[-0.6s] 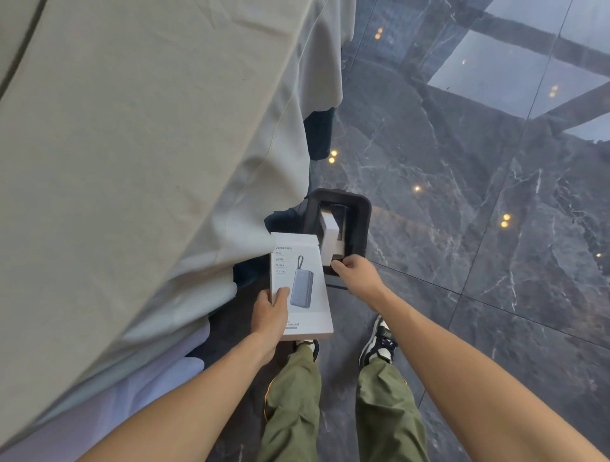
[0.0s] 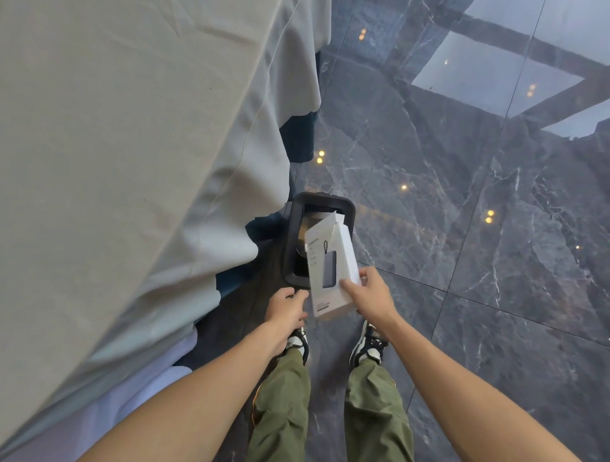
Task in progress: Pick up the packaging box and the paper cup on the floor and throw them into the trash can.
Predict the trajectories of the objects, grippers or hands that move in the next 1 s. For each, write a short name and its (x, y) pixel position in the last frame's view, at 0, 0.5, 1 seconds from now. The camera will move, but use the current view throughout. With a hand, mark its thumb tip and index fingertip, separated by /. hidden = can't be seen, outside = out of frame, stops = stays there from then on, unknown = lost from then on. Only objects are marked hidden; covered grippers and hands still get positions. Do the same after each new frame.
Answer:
white power bank packaging box: (331, 267) (315, 254) (314, 253)
left hand: (305, 293)/(300, 292) (302, 288)/(299, 279) (298, 296)/(296, 285)
right hand: (343, 279)/(353, 281) (327, 269)/(334, 260) (322, 275)/(325, 262)

